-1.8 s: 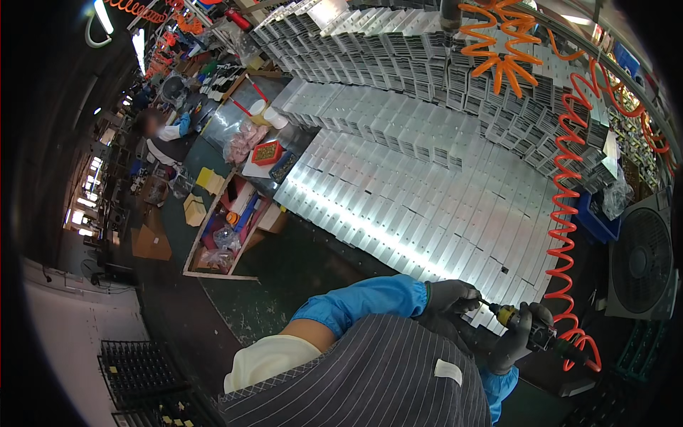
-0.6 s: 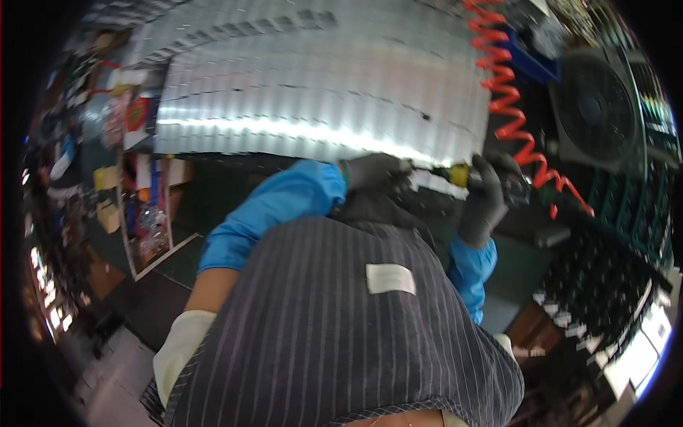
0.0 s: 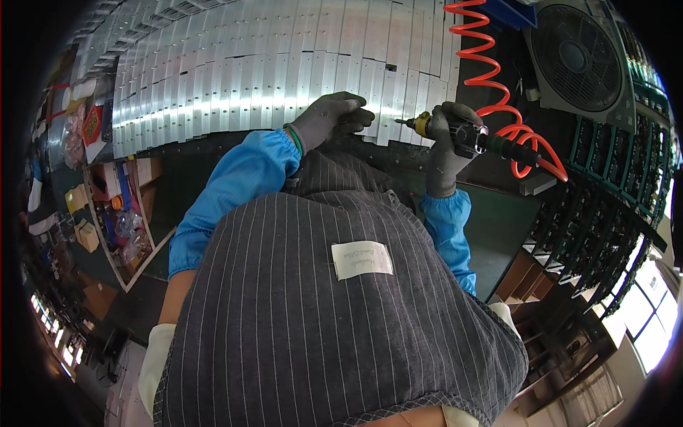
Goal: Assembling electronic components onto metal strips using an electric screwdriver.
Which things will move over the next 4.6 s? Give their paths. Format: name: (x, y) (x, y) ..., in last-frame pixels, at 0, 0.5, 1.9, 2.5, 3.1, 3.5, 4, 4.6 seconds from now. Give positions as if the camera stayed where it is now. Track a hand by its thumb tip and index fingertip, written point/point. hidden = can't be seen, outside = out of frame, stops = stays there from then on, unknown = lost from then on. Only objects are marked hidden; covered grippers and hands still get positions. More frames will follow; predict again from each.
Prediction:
power screwdriver with yellow collar: (463, 136) (445, 132) (489, 146) (466, 137) (482, 141) (494, 137) (492, 148) (473, 140)
left hand: (357, 104)/(365, 103) (358, 101)/(367, 100) (369, 111)/(383, 113) (361, 107)/(374, 108) (364, 102)/(373, 106) (374, 104)/(378, 118) (371, 119)/(380, 120) (370, 113)/(378, 112)
right hand: (438, 116)/(452, 107) (412, 116)/(427, 105) (466, 123)/(483, 114) (443, 117)/(459, 109) (454, 117)/(473, 107) (471, 113)/(477, 107) (473, 128)/(486, 119) (448, 119)/(464, 113)

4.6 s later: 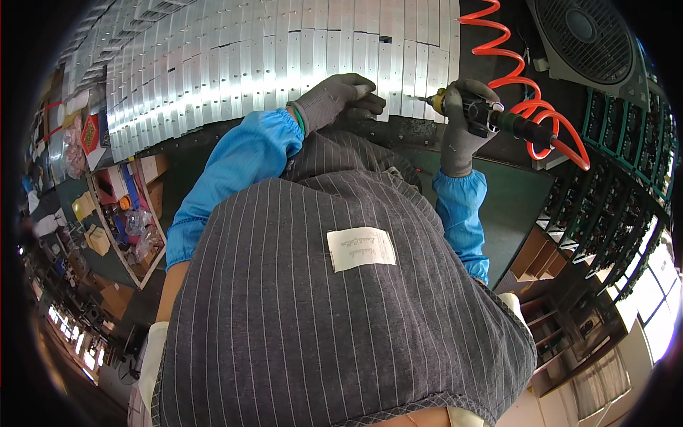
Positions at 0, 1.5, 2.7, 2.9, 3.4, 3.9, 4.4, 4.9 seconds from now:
power screwdriver with yellow collar: (478, 113) (507, 121) (511, 111) (486, 105) (372, 46) (236, 41) (237, 41) (217, 55)
left hand: (366, 89)/(376, 88) (354, 77)/(361, 82) (316, 68)/(330, 70) (292, 57)/(303, 54) (123, 119)/(122, 115) (134, 116)/(128, 107) (138, 98)/(139, 96) (131, 96)/(133, 95)
right hand: (450, 92)/(467, 84) (487, 99)/(497, 92) (480, 87)/(495, 76) (453, 86)/(464, 78) (332, 38)/(344, 23) (214, 51)/(220, 35) (218, 50)/(225, 38) (203, 60)/(209, 46)

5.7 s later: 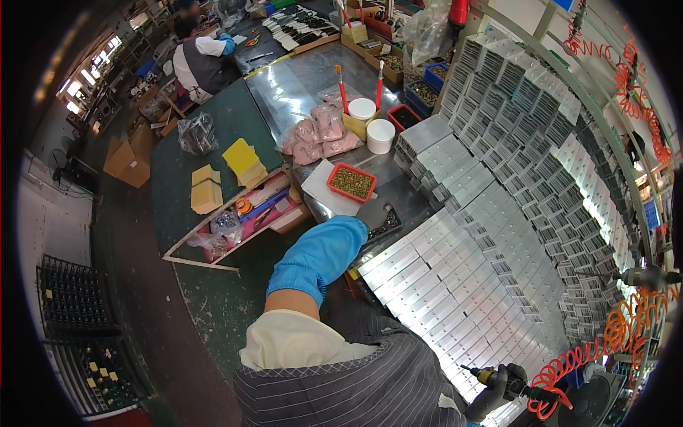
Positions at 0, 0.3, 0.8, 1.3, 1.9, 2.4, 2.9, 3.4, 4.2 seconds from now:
power screwdriver with yellow collar: (513, 385) (511, 389) (510, 397) (518, 421) outside outside outside outside outside
handful of small screws: hidden hidden (393, 221) (454, 304) (485, 404) (485, 415) (483, 419) (482, 411) (486, 411)
left hand: (389, 207)/(388, 205) (377, 200)/(381, 201) (385, 206)/(392, 205) (463, 293)/(472, 295) (498, 398)/(496, 403) (498, 411)/(496, 414) (495, 418)/(490, 421) (494, 409)/(489, 411) (498, 410)/(494, 409)
right hand: (504, 370)/(514, 368) (503, 373)/(512, 372) (503, 384)/(512, 379) (515, 412)/(528, 402) outside outside outside outside outside

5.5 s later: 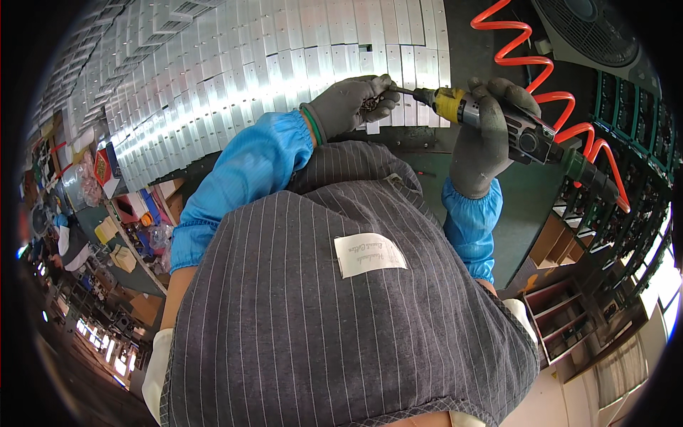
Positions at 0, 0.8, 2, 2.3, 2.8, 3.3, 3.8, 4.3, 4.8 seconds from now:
power screwdriver with yellow collar: (514, 130) (510, 104) (519, 122) (517, 125) (515, 125) (520, 120) (503, 102) (486, 93) (514, 111)
handful of small screws: (371, 102) (359, 97) (372, 97) (375, 99) (373, 97) (372, 99) (359, 97) stops
left hand: (385, 81)/(396, 91) (371, 78)/(381, 81) (381, 75)/(390, 85) (381, 75)/(393, 83) (382, 74)/(392, 83) (385, 75)/(394, 86) (367, 75)/(380, 79) (366, 76)/(375, 76) (368, 75)/(380, 79)
right hand: (488, 102)/(514, 90) (488, 80)/(498, 71) (490, 93)/(512, 80) (486, 93)/(513, 82) (486, 91)/(513, 83) (495, 89)/(515, 79) (479, 77)/(492, 70) (458, 72)/(474, 64) (480, 83)/(506, 68)

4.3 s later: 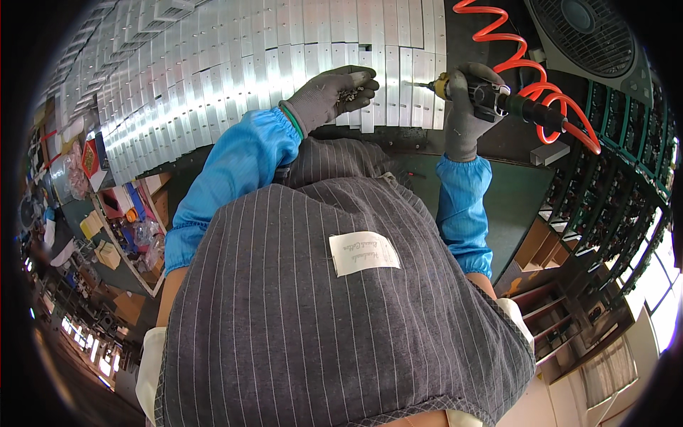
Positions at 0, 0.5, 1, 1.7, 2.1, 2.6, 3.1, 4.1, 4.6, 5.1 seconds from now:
power screwdriver with yellow collar: (482, 97) (510, 114) (506, 110) (489, 103) (481, 100) (470, 93) (499, 105) (495, 108) (477, 98) (459, 94)
left hand: (365, 75)/(372, 76) (366, 74)/(377, 78) (370, 79)/(382, 84) (364, 77)/(376, 80) (363, 77)/(375, 79) (364, 78)/(375, 78) (366, 74)/(380, 74) (369, 65)/(377, 85) (350, 72)/(362, 78) (352, 73)/(364, 75)
right hand: (456, 76)/(472, 68) (479, 86)/(505, 74) (474, 83)/(492, 72) (462, 78)/(478, 68) (454, 77)/(467, 68) (438, 73)/(453, 63) (466, 76)/(488, 63) (460, 82)/(489, 70) (449, 74)/(463, 65) (431, 70)/(447, 60)

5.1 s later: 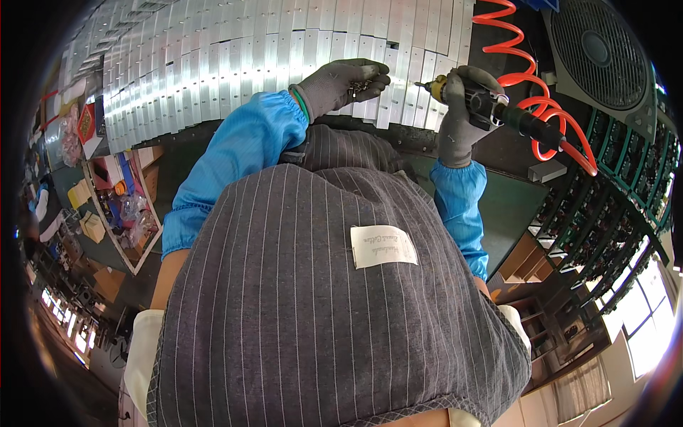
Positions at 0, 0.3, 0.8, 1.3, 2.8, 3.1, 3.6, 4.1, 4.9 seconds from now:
power screwdriver with yellow collar: (478, 104) (474, 99) (509, 113) (509, 113) (479, 98) (501, 110) (486, 102) (463, 100) (475, 104)
handful of small screws: (359, 89) (358, 89) (364, 94) (361, 92) (344, 89) (353, 95) (345, 93) (329, 90) (336, 94)
left hand: (375, 68)/(384, 71) (375, 68)/(383, 70) (381, 71)/(388, 86) (381, 68)/(387, 86) (354, 67)/(367, 69) (368, 69)/(378, 83) (356, 71)/(370, 82) (340, 69)/(352, 71) (349, 68)/(360, 84)
right hand: (455, 77)/(472, 70) (446, 74)/(464, 65) (482, 85)/(500, 77) (477, 82)/(483, 77) (446, 70)/(462, 61) (470, 81)/(497, 72) (455, 74)/(471, 64) (432, 77)/(450, 67) (434, 75)/(461, 60)

